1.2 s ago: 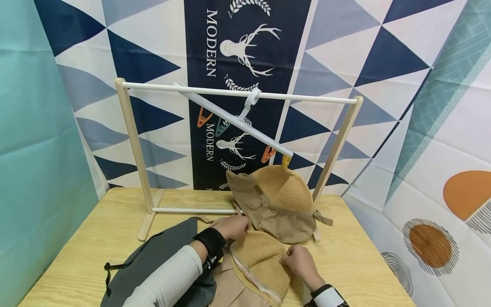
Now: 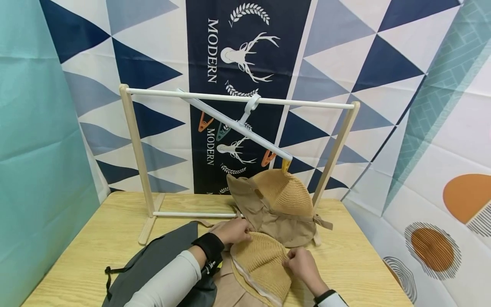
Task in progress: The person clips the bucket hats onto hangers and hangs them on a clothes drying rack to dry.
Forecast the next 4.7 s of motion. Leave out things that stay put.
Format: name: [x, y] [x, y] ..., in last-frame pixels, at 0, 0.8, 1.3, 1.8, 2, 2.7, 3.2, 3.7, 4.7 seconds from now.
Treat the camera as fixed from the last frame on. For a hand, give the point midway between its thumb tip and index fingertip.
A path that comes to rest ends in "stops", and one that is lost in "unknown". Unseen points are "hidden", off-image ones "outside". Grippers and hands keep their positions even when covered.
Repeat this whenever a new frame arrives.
tan woven bucket hat with fabric brim: [254, 272] [254, 272] [254, 273] [253, 274] [253, 274] [255, 271] [256, 269] [257, 266] [258, 260]
left hand: [257, 238] [259, 238] [259, 236] [259, 233] [260, 232] [259, 228] [259, 226] [259, 225] [268, 209]
right hand: [294, 264] [293, 256] [292, 255] [293, 251] [293, 250] [293, 243] [292, 237] [289, 232] [284, 224]

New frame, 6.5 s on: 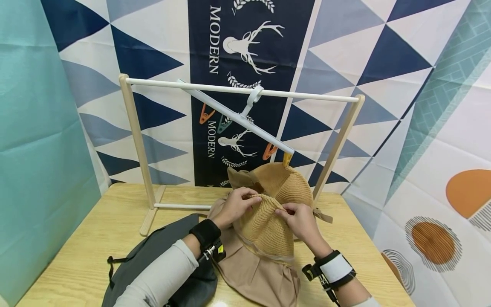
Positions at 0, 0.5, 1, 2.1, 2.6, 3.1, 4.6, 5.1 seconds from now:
tan woven bucket hat with fabric brim: [259, 244] [259, 241] [258, 237] [257, 223] [256, 219] [257, 214] [261, 206] [262, 205]
left hand: [269, 198] [267, 196] [263, 191] [256, 182] [257, 177] [257, 174] [262, 166] [266, 163]
right hand: [284, 210] [283, 206] [280, 201] [270, 186] [271, 182] [272, 178] [276, 170] [278, 170]

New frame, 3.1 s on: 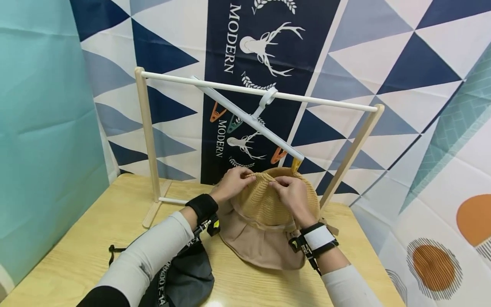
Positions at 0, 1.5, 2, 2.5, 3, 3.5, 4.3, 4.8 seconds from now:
tan woven bucket hat with fabric brim: [260, 218] [265, 211] [266, 210] [264, 209] [264, 209] [264, 210] [261, 212] [261, 214]
left hand: [264, 178] [269, 170] [274, 168] [277, 160] [283, 148] [288, 150] [291, 155] [292, 158]
right hand: [278, 183] [284, 176] [286, 175] [285, 174] [285, 174] [283, 176] stops

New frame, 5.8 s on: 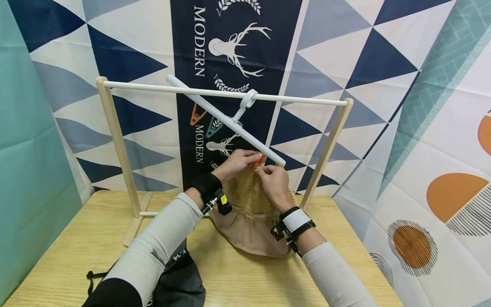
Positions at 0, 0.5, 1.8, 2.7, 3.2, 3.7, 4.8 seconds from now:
dark gray bucket hat with lettered band: [175, 281] [175, 281] [175, 281] [175, 281] [175, 281] [175, 281] [150, 289]
left hand: [270, 155] [270, 156] [263, 162] [232, 179] [217, 196] [201, 216] [172, 255]
right hand: [265, 170] [268, 169] [268, 171] [255, 189] [247, 203] [231, 222] [200, 282]

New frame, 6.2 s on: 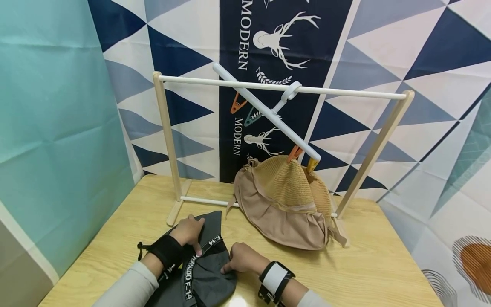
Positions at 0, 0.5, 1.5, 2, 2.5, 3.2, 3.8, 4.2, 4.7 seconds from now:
dark gray bucket hat with lettered band: [193, 270] [195, 267] [195, 270] [195, 270] [196, 268] [197, 268] [200, 267] [200, 265] [202, 263]
left hand: [210, 236] [212, 235] [212, 235] [212, 235] [210, 235] [206, 237] [217, 235] [227, 227] [234, 225]
right hand: [236, 268] [239, 270] [238, 270] [238, 269] [242, 268] [243, 263] [243, 252] [242, 248] [240, 242]

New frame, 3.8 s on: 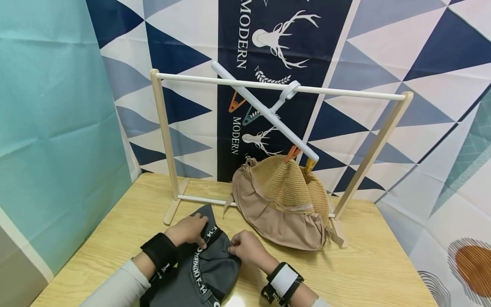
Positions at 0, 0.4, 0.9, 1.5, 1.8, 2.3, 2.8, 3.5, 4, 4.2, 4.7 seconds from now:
dark gray bucket hat with lettered band: [196, 267] [196, 265] [198, 262] [198, 262] [198, 260] [199, 257] [200, 252] [203, 251] [206, 248] [207, 246] [211, 242]
left hand: [214, 235] [224, 227] [231, 225] [230, 230] [228, 227] [226, 221] [223, 215] [221, 209] [222, 203] [222, 202] [223, 198]
right hand: [240, 252] [239, 248] [237, 242] [236, 242] [238, 239] [245, 246] [244, 242] [245, 231] [246, 223] [246, 222] [247, 214]

